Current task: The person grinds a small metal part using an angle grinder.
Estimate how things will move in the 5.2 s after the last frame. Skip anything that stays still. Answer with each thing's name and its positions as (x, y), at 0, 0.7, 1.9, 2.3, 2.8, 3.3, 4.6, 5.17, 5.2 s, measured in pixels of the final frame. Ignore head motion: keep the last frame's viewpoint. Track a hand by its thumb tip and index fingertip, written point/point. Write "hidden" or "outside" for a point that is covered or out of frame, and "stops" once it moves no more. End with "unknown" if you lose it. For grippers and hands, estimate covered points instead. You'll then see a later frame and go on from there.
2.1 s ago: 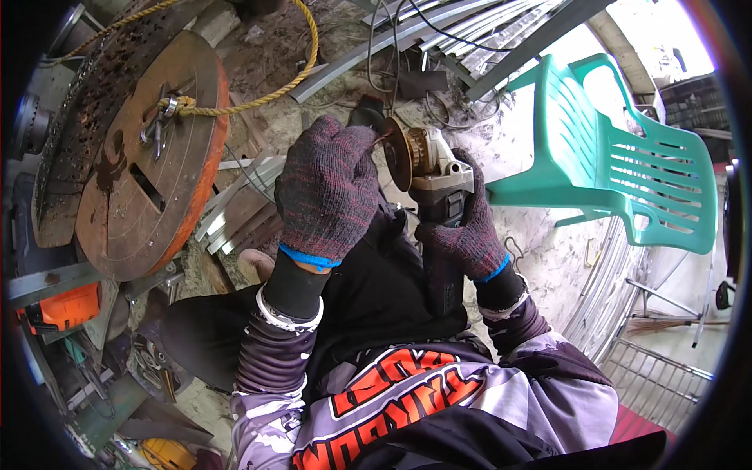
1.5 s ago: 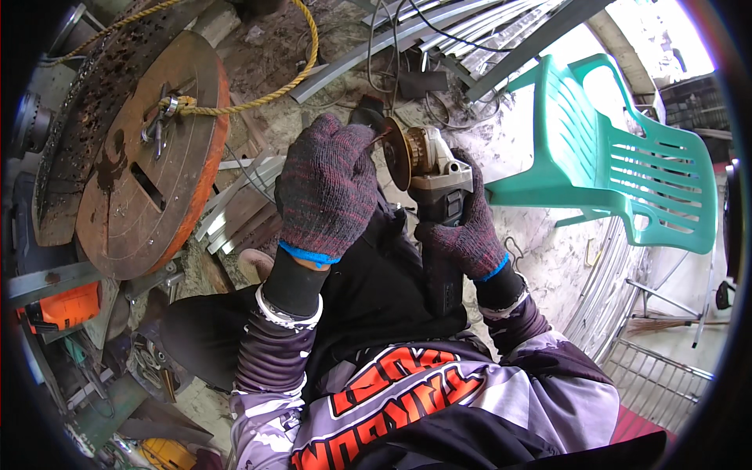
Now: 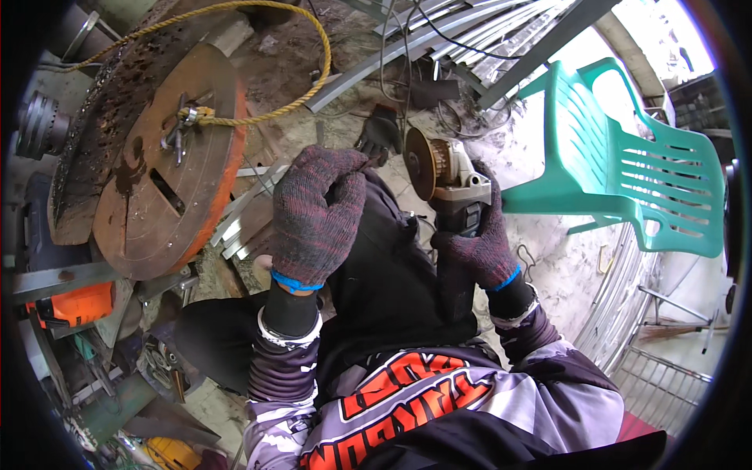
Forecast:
small thin metal rod: (364, 166) (390, 160) (390, 155) (387, 150) (354, 175) (356, 173) (396, 162) stops
left hand: (356, 177)/(358, 158) (369, 166)/(376, 155) (366, 162)/(376, 151) (363, 160)/(372, 148) (355, 190)/(360, 171) (355, 192)/(360, 172) (376, 173)/(378, 162) stops

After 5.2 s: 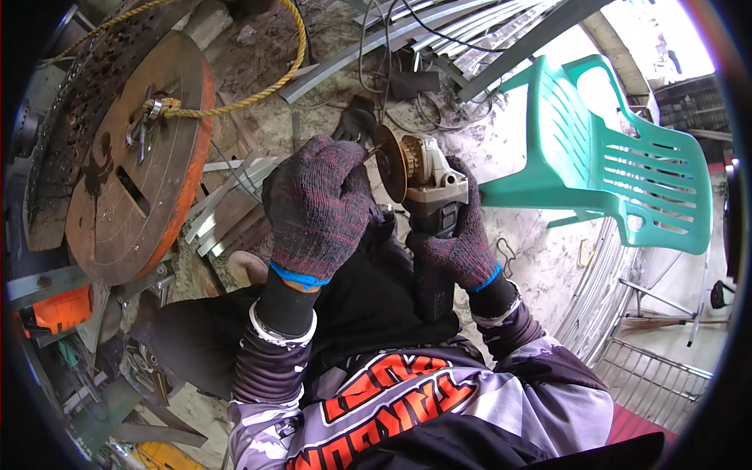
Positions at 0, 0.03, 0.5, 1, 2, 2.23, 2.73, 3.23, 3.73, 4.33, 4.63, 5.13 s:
small thin metal rod: (369, 154) (369, 154) (370, 154) (367, 152) (336, 162) (339, 159) (333, 156) (342, 161) (350, 163) (361, 159) (360, 157) (369, 156)
left hand: (348, 164)/(352, 152) (347, 164)/(351, 152) (345, 167)/(353, 153) (340, 163)/(348, 149) (337, 182)/(339, 165) (335, 178)/(329, 162) (331, 176)/(329, 157) (339, 184)/(336, 168) (335, 183)/(337, 165) (346, 177)/(345, 163) (347, 174)/(349, 161) (350, 167)/(353, 153)

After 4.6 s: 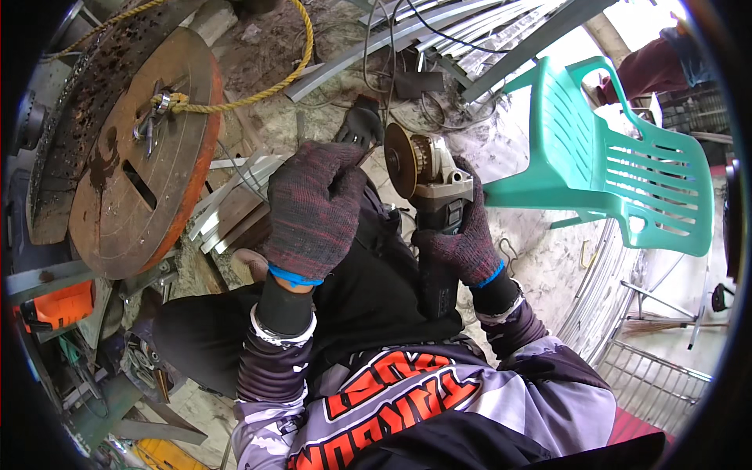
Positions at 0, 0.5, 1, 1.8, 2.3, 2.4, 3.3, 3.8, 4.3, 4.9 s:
small thin metal rod: (365, 155) (374, 154) (376, 151) (375, 150) (376, 150) (376, 150) (375, 147) (334, 154) (337, 161) (339, 178)

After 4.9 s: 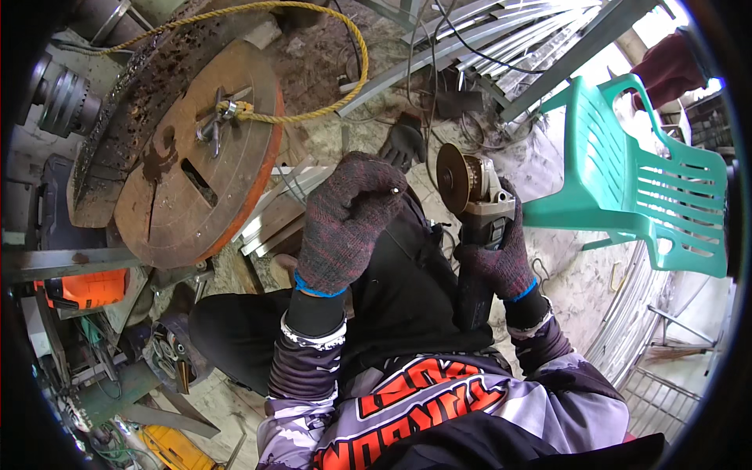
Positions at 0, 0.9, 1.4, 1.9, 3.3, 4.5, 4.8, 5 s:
small thin metal rod: (391, 192) (400, 180) (413, 177) (428, 173) (424, 171) (380, 179) stops
left hand: (397, 202)/(399, 184) (396, 202)/(394, 183) (400, 193)/(399, 179) (412, 182)/(414, 171) (407, 180)/(412, 171) (384, 193)/(385, 183) (383, 197)/(384, 187) (382, 202)/(387, 180)

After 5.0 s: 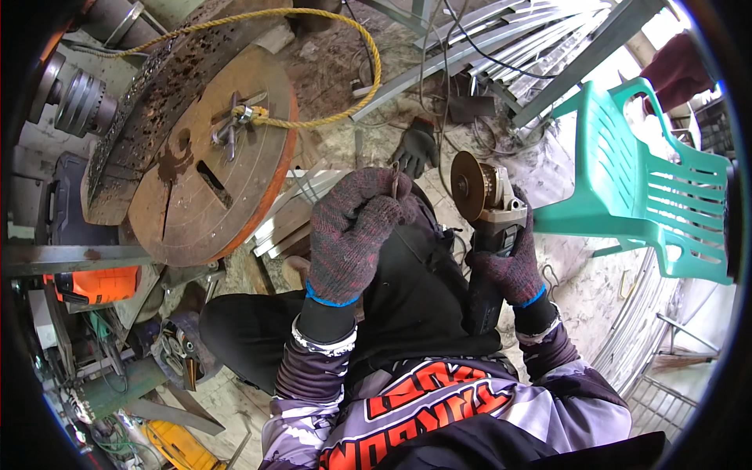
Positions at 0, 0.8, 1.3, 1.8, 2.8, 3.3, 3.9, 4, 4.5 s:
small thin metal rod: (395, 182) (408, 182) (432, 181) (437, 182) (440, 178) (442, 176) (388, 177) (389, 180) (395, 176)
left hand: (394, 206)/(399, 185) (406, 201)/(399, 184) (421, 199)/(420, 185) (424, 195)/(424, 181) unknown

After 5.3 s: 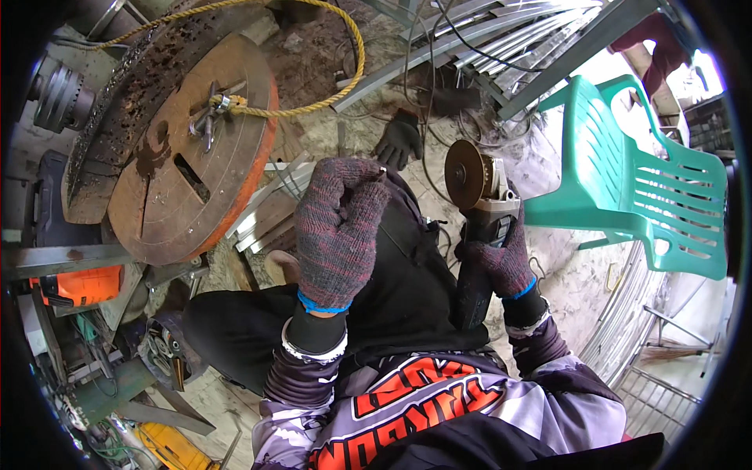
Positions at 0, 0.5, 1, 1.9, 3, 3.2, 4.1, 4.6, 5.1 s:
small thin metal rod: (380, 174) (383, 173) (384, 177) (394, 177) (432, 170) stops
left hand: (371, 184)/(373, 171) (383, 188)/(386, 175) (386, 190)/(389, 183) (394, 192)/(394, 181) (421, 176)/(423, 168) (425, 174)/(427, 168) (414, 177)/(421, 164) stops
right hand: (465, 249)/(490, 193) (464, 249)/(489, 195) (463, 249)/(487, 194) (463, 250)/(489, 194) (459, 253)/(496, 179) stops

